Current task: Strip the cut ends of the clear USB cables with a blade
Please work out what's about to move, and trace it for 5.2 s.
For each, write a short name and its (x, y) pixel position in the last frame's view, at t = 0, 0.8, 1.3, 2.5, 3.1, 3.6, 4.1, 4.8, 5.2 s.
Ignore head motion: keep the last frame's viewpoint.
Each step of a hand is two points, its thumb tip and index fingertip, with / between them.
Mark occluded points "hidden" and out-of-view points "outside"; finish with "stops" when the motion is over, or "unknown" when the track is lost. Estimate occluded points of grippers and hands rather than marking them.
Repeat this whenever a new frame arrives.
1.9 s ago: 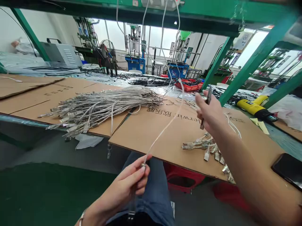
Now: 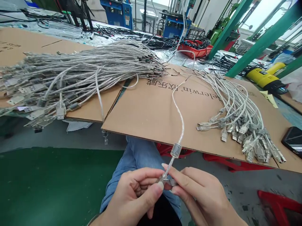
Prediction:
clear USB cable: (183, 126) (183, 127) (186, 128) (193, 127) (192, 126) (192, 128) (195, 129) (192, 127) (197, 129)
small dark metal blade: (173, 183) (174, 184) (177, 185) (181, 185) (179, 180) stops
left hand: (171, 185)/(173, 180) (174, 192)/(175, 181) (175, 190)/(176, 180) (170, 187)/(175, 179) (166, 178)/(173, 175) stops
right hand: (177, 185)/(162, 166) (179, 184)/(167, 170) (184, 188)/(170, 170) (185, 191)/(165, 172) (187, 184)/(170, 186) (189, 185)/(171, 183) (181, 182)/(172, 200) (191, 184)/(168, 174) (184, 183)/(179, 199)

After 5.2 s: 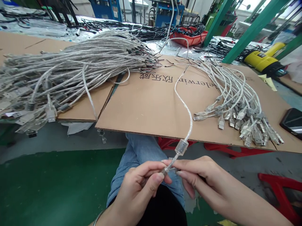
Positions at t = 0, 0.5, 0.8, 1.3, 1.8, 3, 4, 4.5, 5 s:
clear USB cable: (191, 119) (192, 118) (183, 116) (184, 119) (182, 120) (187, 122) (190, 124) (186, 122) (191, 122)
small dark metal blade: (176, 171) (178, 170) (189, 181) (172, 180) (169, 181) (172, 185) (193, 184) (172, 180) (175, 182)
left hand: (163, 171)/(171, 167) (165, 172)/(171, 167) (168, 177)/(167, 172) (165, 181)/(158, 176) (163, 184)/(155, 180) (158, 183)/(156, 184) (164, 190)/(165, 186) (166, 184)/(164, 180) (166, 180)/(168, 176)
right hand: (180, 173)/(176, 189) (176, 175)/(158, 172) (184, 184)/(163, 161) (176, 182)/(160, 200) (171, 184)/(152, 199) (177, 189)/(161, 203) (166, 177)/(171, 193) (174, 183)/(159, 195) (182, 182)/(167, 198)

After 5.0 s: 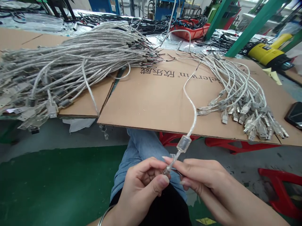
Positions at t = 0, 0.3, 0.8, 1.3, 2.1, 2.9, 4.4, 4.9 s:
clear USB cable: (195, 116) (194, 114) (194, 115) (191, 114) (193, 117) (198, 116) (184, 119) (183, 118)
small dark metal blade: (179, 175) (179, 173) (178, 175) (177, 176) (176, 176) (197, 161) (181, 181) (178, 181)
left hand: (170, 173)/(172, 170) (171, 172)/(172, 170) (170, 175)/(168, 173) (170, 175)/(165, 173) (168, 176)/(167, 173) (167, 169)/(182, 177) (162, 177)/(176, 168) (164, 179)/(177, 172)
right hand: (186, 175)/(172, 190) (181, 172)/(168, 186) (185, 178)/(162, 174) (183, 181)/(160, 162) (180, 181)/(158, 176) (178, 161)/(172, 163) (181, 183)/(162, 184) (180, 184)/(161, 190)

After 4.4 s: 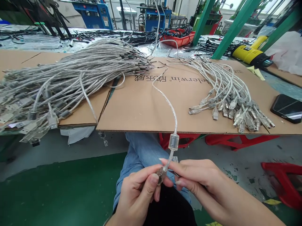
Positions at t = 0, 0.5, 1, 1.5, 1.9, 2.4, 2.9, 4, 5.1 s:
clear USB cable: (175, 118) (174, 118) (180, 118) (178, 117) (169, 119) (164, 130) (172, 133) (177, 134) hidden
small dark metal blade: (176, 175) (174, 176) (181, 174) (190, 174) (194, 159) (179, 169) (173, 167) (168, 167) (183, 156)
left hand: (159, 173)/(171, 163) (161, 175)/(172, 166) (159, 168)/(176, 185) (166, 181)/(163, 190) (158, 182)/(164, 201) (157, 163)/(163, 165) (164, 167)/(161, 167) (151, 157)/(157, 187) unknown
right hand: (177, 177)/(159, 179) (176, 178)/(159, 186) (180, 176)/(159, 163) (174, 173)/(158, 158) (173, 153)/(167, 155) (175, 162)/(154, 166) (173, 171)/(166, 187) (175, 162)/(162, 178) (181, 156)/(171, 160)

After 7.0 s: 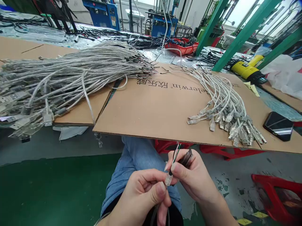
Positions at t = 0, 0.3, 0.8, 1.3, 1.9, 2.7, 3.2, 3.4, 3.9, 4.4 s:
clear USB cable: (166, 195) (167, 197) (164, 205) (165, 204) (164, 203) (160, 202) (160, 203) (160, 204) (162, 203) (163, 201)
small dark metal blade: (186, 159) (188, 164) (173, 180) (171, 179) (171, 178) (168, 178) (190, 177) (187, 185) (189, 177) (187, 181)
left hand: (169, 182)/(175, 191) (168, 181)/(167, 188) (161, 176)/(158, 189) (164, 177)/(155, 185) (159, 171)/(155, 189) (156, 171)/(154, 188) (156, 168)/(154, 182) (160, 170)/(156, 184) (161, 173)/(157, 186) (160, 169)/(156, 181)
right hand: (170, 166)/(169, 174) (166, 171)/(171, 177) (171, 187)/(158, 216) (171, 181)/(165, 206) (170, 186)/(157, 214) (167, 185)/(152, 206) (165, 177)/(167, 172) (165, 174)/(161, 173) (167, 169)/(168, 181) (165, 169)/(163, 176)

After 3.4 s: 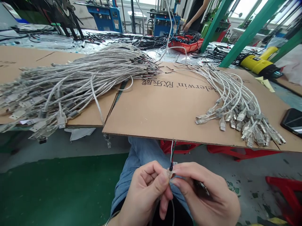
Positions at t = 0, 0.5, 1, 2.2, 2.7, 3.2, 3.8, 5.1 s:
clear USB cable: (173, 206) (175, 206) (175, 203) (174, 205) (178, 207) (171, 174) (182, 156) (205, 155)
small dark metal blade: (201, 187) (202, 179) (200, 183) (187, 152) (186, 152) (197, 181) (213, 172) (202, 203)
left hand: (171, 171)/(166, 185) (172, 174)/(168, 188) (171, 170)/(166, 182) (183, 187)/(183, 193) (188, 187)/(180, 192) (131, 159)/(129, 141) (164, 191)/(157, 188) (195, 201)/(191, 210)
right hand: (175, 175)/(173, 175) (177, 171)/(180, 183) (176, 170)/(175, 178) (175, 151)/(173, 162) (175, 151)/(171, 160) (175, 178)/(167, 184) (220, 162)/(199, 142) (206, 208)/(191, 224)

